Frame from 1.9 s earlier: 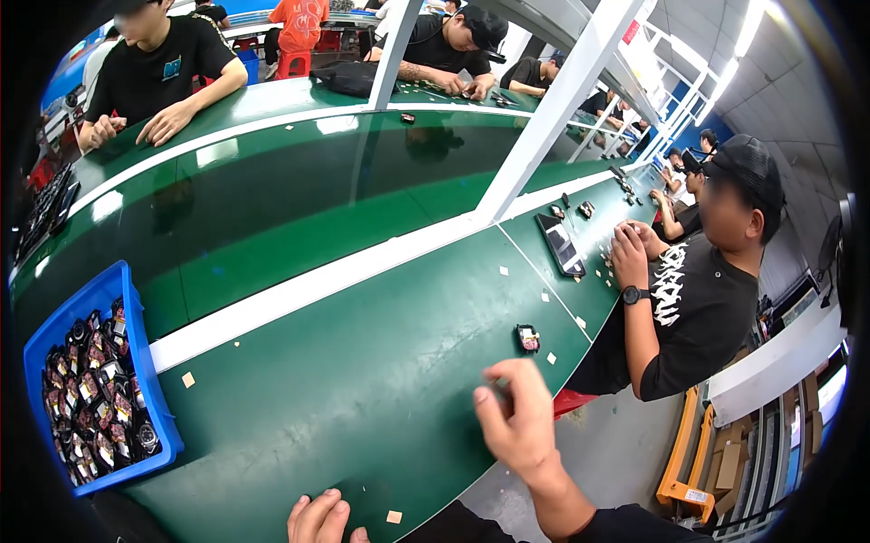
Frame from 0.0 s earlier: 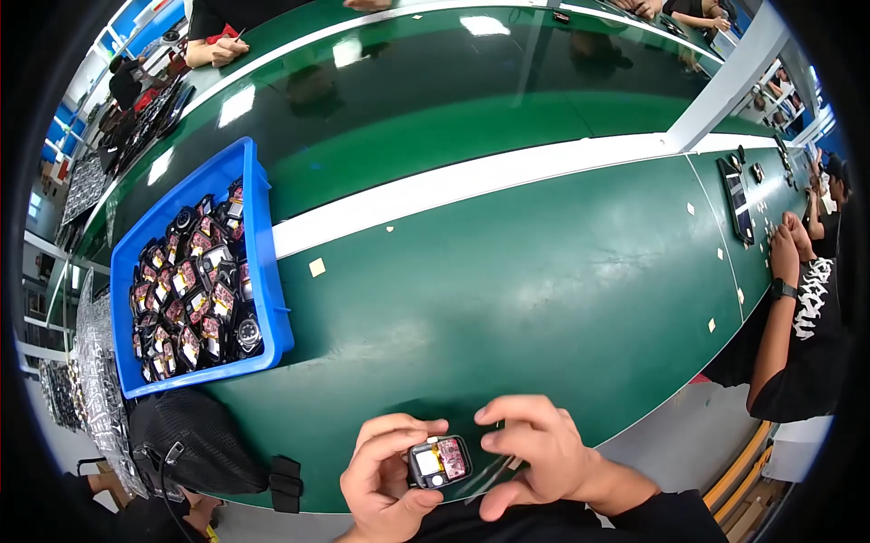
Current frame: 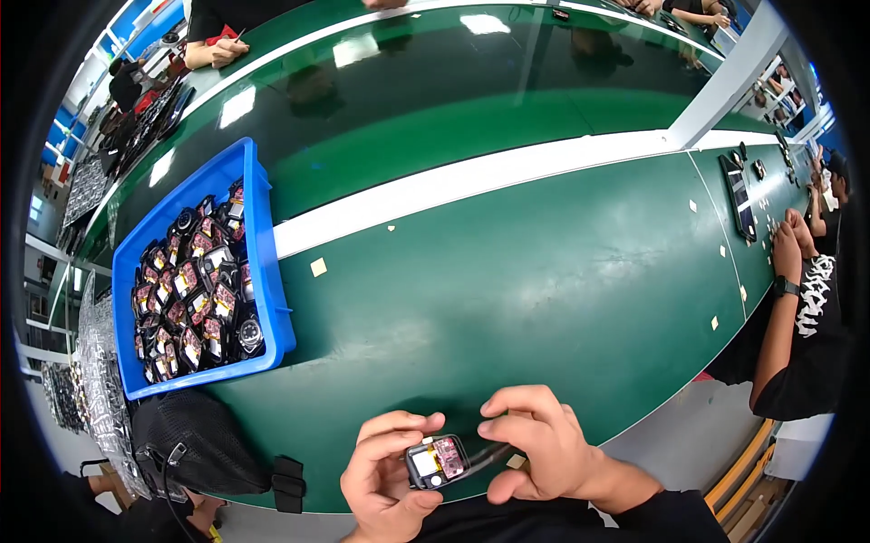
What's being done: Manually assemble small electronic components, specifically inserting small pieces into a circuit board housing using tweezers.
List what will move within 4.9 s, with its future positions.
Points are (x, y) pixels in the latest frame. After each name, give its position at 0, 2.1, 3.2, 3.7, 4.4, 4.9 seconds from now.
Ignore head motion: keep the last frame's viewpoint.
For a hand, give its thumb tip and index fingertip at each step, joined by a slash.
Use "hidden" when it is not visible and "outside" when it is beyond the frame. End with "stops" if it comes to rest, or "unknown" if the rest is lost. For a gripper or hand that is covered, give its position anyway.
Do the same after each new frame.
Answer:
metal tweezers: (488, 456) (445, 444) (479, 431) (465, 435) hidden hidden
left hand: (442, 506)/(416, 429) (429, 497)/(409, 423) (235, 373)/(203, 353) (439, 467)/(420, 424) (406, 456)/(408, 444) (395, 452)/(402, 442)
right hand: (466, 484)/(487, 442) (473, 443)/(471, 434) (484, 435)/(492, 424) (479, 437)/(482, 414) (448, 477)/(455, 452) (447, 474)/(457, 450)

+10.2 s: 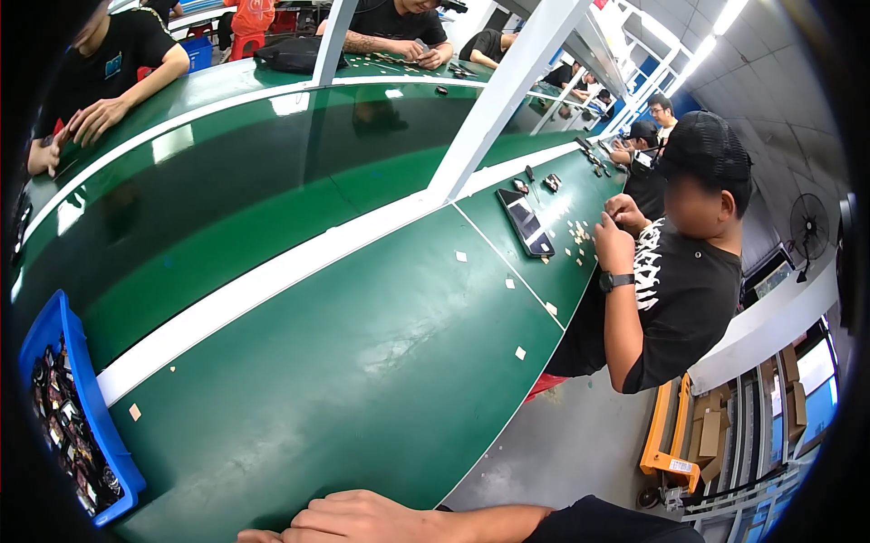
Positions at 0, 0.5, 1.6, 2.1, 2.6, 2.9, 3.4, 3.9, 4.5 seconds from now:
metal tweezers: hidden hidden (298, 507) (470, 376) (454, 376) (421, 421) (357, 496) outside (324, 522)
black watch housing with circuit board: hidden hidden (510, 324) (510, 324) (448, 351) (381, 393) (324, 472) outside outside
right hand: outside outside/(300, 536) (334, 505)/(298, 485) (475, 388)/(468, 363) (420, 390)/(450, 357) (360, 426)/(385, 400) (338, 493)/(335, 469) outside/(312, 529) (331, 532)/(318, 512)

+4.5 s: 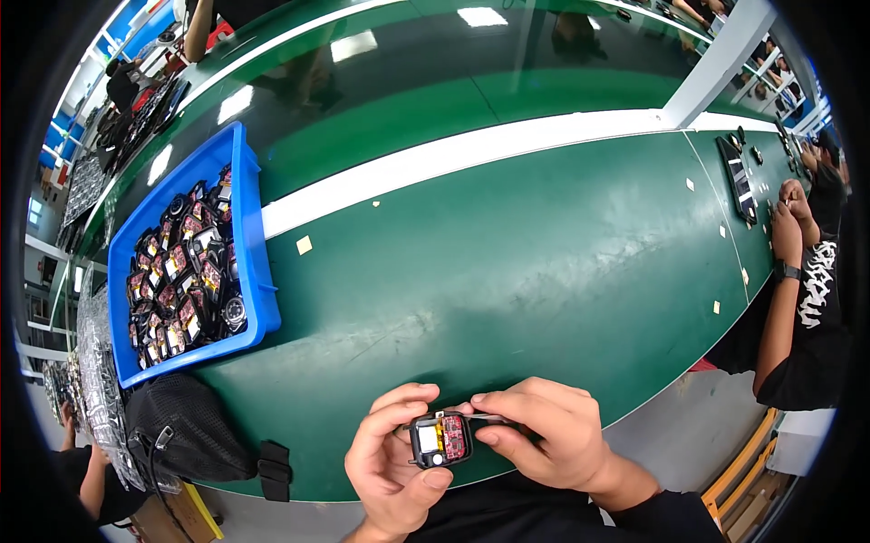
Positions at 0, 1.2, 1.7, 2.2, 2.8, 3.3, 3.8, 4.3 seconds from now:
metal tweezers: (483, 417) (501, 413) (473, 419) (473, 424) (479, 429) (474, 430) (494, 417) (505, 414)
black watch housing with circuit board: (440, 438) (445, 440) (443, 441) (453, 445) (454, 448) (451, 450) (435, 452) (198, 352)
left hand: (450, 483)/(413, 401) (444, 479)/(420, 398) (449, 480)/(423, 401) (463, 483)/(437, 408) (466, 486)/(441, 410) (466, 490)/(440, 409) (449, 492)/(415, 407) (222, 367)/(182, 347)
right hand: (480, 430)/(485, 403) (491, 436)/(489, 375) (483, 430)/(489, 407) (487, 431)/(491, 412) (491, 434)/(497, 418) (488, 434)/(494, 421) (495, 425)/(499, 410) (493, 455)/(496, 441)

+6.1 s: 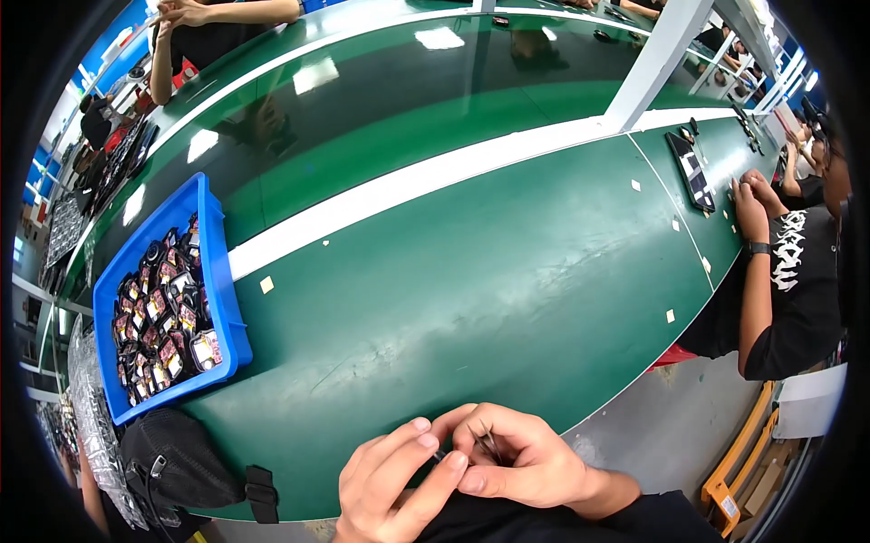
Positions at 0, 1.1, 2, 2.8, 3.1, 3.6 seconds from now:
metal tweezers: (488, 445) (438, 438) (434, 432) (438, 434) (434, 434) (441, 438)
black watch housing with circuit board: (442, 455) (416, 458) (414, 452) (417, 453) (413, 453) (245, 439)
left hand: (455, 462)/(460, 455) (424, 492)/(393, 425) (429, 483)/(388, 420) (431, 484)/(393, 421) (428, 486)/(388, 420) (251, 465)/(213, 404)
right hand: (462, 476)/(459, 456) (465, 434)/(457, 427) (466, 435)/(453, 425) (471, 435)/(457, 425) (467, 435)/(452, 426) (462, 436)/(457, 426)

